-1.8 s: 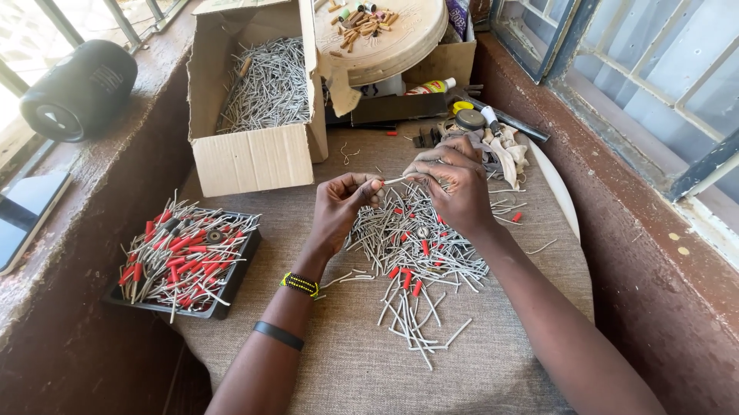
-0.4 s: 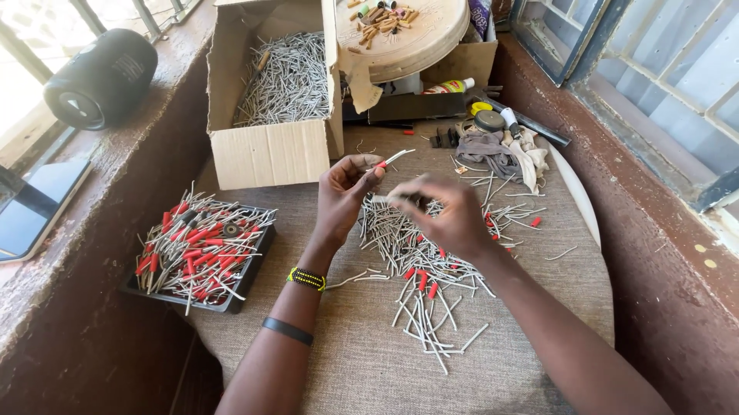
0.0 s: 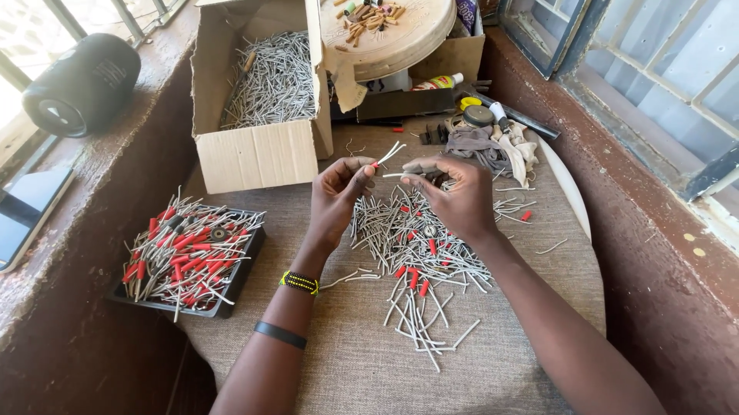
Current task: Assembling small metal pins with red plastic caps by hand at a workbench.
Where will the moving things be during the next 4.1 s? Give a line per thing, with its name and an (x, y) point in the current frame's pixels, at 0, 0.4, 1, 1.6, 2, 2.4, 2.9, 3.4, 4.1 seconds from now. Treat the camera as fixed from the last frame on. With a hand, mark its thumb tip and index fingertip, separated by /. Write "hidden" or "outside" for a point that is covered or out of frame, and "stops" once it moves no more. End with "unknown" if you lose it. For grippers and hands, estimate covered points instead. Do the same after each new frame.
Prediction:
red plastic cap with metal pins: (376, 164) (368, 161) (374, 164) (374, 165) (374, 165) (382, 173) (383, 176) (387, 178) (278, 187)
thin grey metal pin: hidden hidden hidden (442, 139) (471, 114) (409, 170) (403, 175) (404, 177) (413, 163)
left hand: (375, 169)/(377, 164) (367, 162)/(371, 165) (368, 165)/(372, 170) (368, 165)/(373, 168) (373, 167)/(372, 162) (383, 177)/(377, 169) (393, 181)/(384, 171) (387, 179)/(385, 172) (281, 189)/(270, 178)
right hand: (407, 175)/(408, 169) (414, 194)/(404, 189) (402, 224)/(399, 217) (433, 155)/(432, 141) (476, 124)/(478, 108) (422, 169)/(419, 165) (420, 174)/(418, 172) (414, 174)/(408, 170) (424, 160)/(427, 153)

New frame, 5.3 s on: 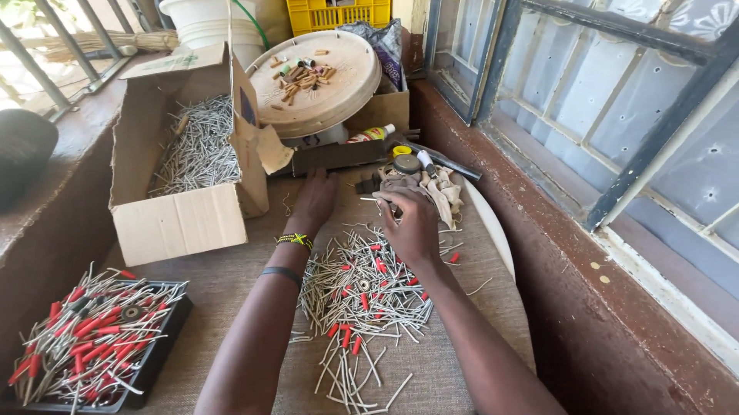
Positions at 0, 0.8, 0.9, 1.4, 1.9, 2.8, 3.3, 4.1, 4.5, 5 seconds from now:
thin grey metal pin: (371, 199) (346, 211) (335, 216) (319, 230) (320, 233) hidden hidden (307, 230) (305, 228) (313, 230)
left hand: (327, 191)/(331, 179) (322, 235)/(322, 231) (312, 244)/(309, 233) (304, 242)/(299, 236) (304, 241)/(303, 236) (302, 241)/(299, 240) (308, 245)/(303, 239) (294, 238)/(289, 235) (292, 236)/(290, 230) (299, 237)/(298, 230)
right hand: (380, 203)/(374, 198) (354, 211)/(352, 207) (347, 220)/(341, 215) (334, 235)/(326, 230) (338, 237)/(328, 231) (313, 255)/(310, 233) (325, 250)/(316, 242) (330, 282)/(327, 280) (327, 255)/(319, 252) (329, 246)/(324, 241)

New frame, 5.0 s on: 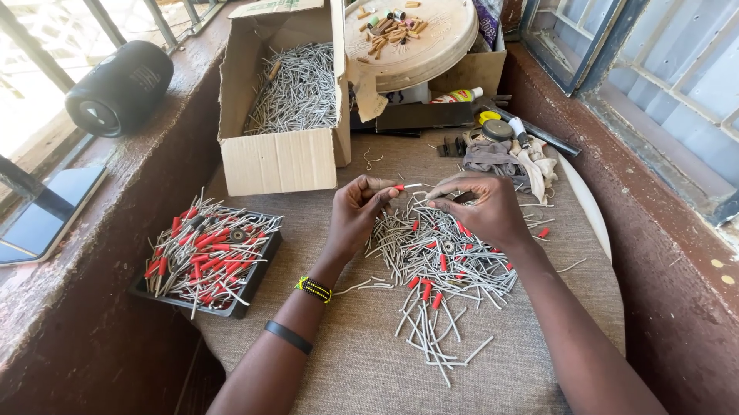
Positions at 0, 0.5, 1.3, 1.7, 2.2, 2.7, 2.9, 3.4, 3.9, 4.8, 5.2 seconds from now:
thin grey metal pin: (425, 201) (424, 189) (425, 187) (424, 187) (421, 192) (416, 189) (417, 191) (419, 191) (419, 190) (400, 195) (398, 195)
left hand: (399, 191)/(396, 184) (404, 196)/(402, 189) (405, 193)/(401, 188) (406, 195)/(402, 192) (405, 196)/(403, 194) (402, 192)/(401, 189) (403, 194)/(401, 189) (408, 195)/(403, 185) (408, 193)/(404, 182) (411, 196)/(408, 188) (417, 197)/(411, 191)
right hand: (433, 202)/(429, 196) (436, 195)/(438, 191) (447, 185)/(437, 185) (444, 190)/(436, 188) (432, 197)/(432, 190) (427, 195)/(431, 189) (428, 196)/(431, 187) (426, 196)/(431, 186) (426, 194)/(427, 187) (441, 200)/(439, 194) (428, 199)/(426, 191)

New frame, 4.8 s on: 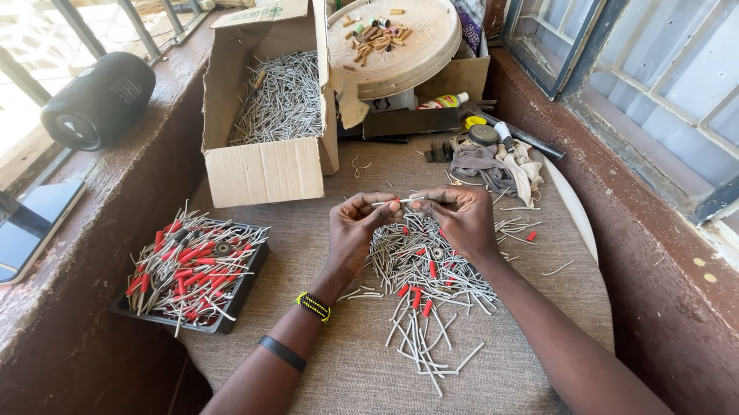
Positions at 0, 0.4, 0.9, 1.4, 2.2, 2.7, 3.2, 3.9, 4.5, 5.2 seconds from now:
red plastic cap: (396, 202) (396, 202) (230, 212) hidden hidden hidden hidden hidden hidden hidden
red plastic cap: hidden hidden hidden hidden hidden hidden (422, 200) (406, 189) (392, 180) (404, 186)
bent grey metal pin: hidden hidden hidden hidden hidden hidden hidden hidden (410, 208) (419, 183)
left hand: (398, 204)/(395, 196) (404, 206)/(398, 199) (223, 216)/(225, 209) (230, 210)/(229, 213) (392, 217)/(396, 215) (407, 224)/(416, 225) (424, 209)/(425, 193) (398, 197)/(390, 196) (388, 177)/(389, 179) (399, 186)/(402, 180)
right hand: (428, 207)/(426, 201) (415, 206)/(413, 199) (422, 194)/(418, 192) (425, 203)/(420, 200) (436, 201)/(445, 225) (440, 248)/(446, 239) (435, 206)/(431, 199) (404, 266)/(405, 250) (413, 211)/(408, 201) (432, 186)/(432, 179)

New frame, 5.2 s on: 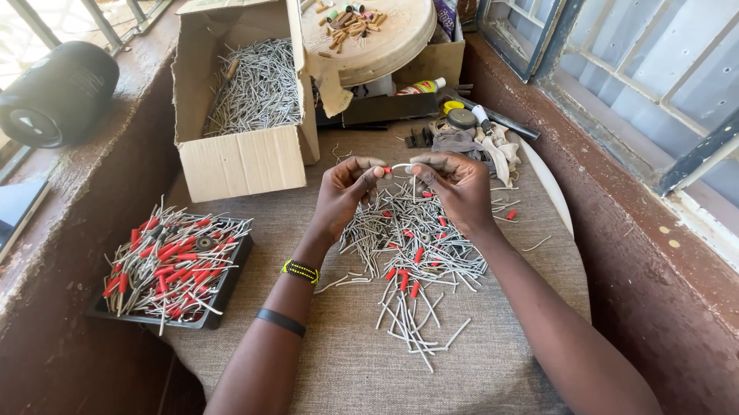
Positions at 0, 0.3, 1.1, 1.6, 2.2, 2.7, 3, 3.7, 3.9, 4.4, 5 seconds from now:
left hand: (381, 170)/(385, 165) (382, 171)/(384, 165) (391, 177)/(393, 174) (395, 179)/(395, 173) (390, 175)/(392, 170) (392, 174)/(392, 167) (390, 170)/(391, 165) (391, 168)/(386, 161) (392, 173)/(388, 165) stops
right hand: (415, 168)/(414, 162) (414, 168)/(414, 161) (415, 174)/(414, 168) (414, 177)/(409, 173) (414, 175)/(407, 160) (436, 158)/(439, 150) (426, 164)/(428, 156) (414, 167)/(419, 160) (415, 170)/(418, 162) (413, 171)/(419, 162) (416, 172)/(417, 171)

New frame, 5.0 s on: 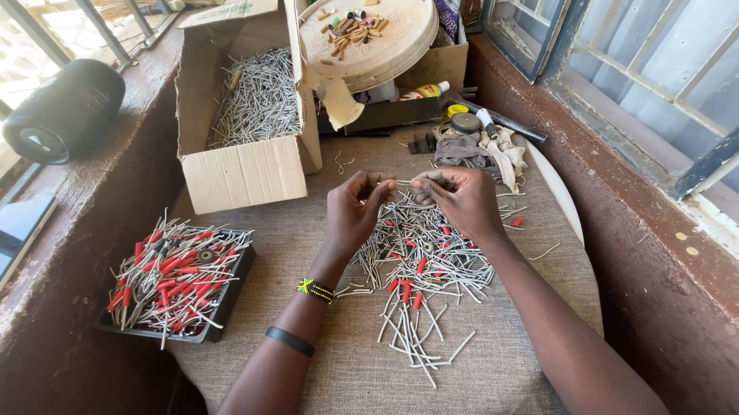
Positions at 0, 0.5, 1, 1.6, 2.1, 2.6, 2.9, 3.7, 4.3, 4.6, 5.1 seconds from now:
red plastic cap: (391, 182) (391, 179) (391, 176) (386, 177) (389, 179) (350, 168) (211, 197) hidden hidden hidden hidden
bent grey metal pin: (403, 182) (402, 186) (402, 181) (399, 184) (401, 187) (377, 174) hidden hidden hidden hidden hidden
left hand: (394, 185)/(391, 181) (392, 185)/(393, 184) (391, 180)/(399, 174) (389, 179)/(396, 175) (391, 179)/(398, 185) (352, 165)/(361, 175) (217, 197)/(225, 206) (129, 286)/(115, 283) (298, 243)/(299, 231) (396, 219)/(405, 212) (396, 226)/(392, 219)
right hand: (417, 182)/(417, 180) (415, 188)/(413, 185) (422, 180)/(418, 180) (412, 187)/(411, 187) (410, 187)/(409, 189) (417, 174)/(406, 175) (409, 186)/(405, 184) (405, 196)/(402, 196) (418, 190)/(413, 192) (426, 184)/(419, 186) (413, 212)/(416, 207)

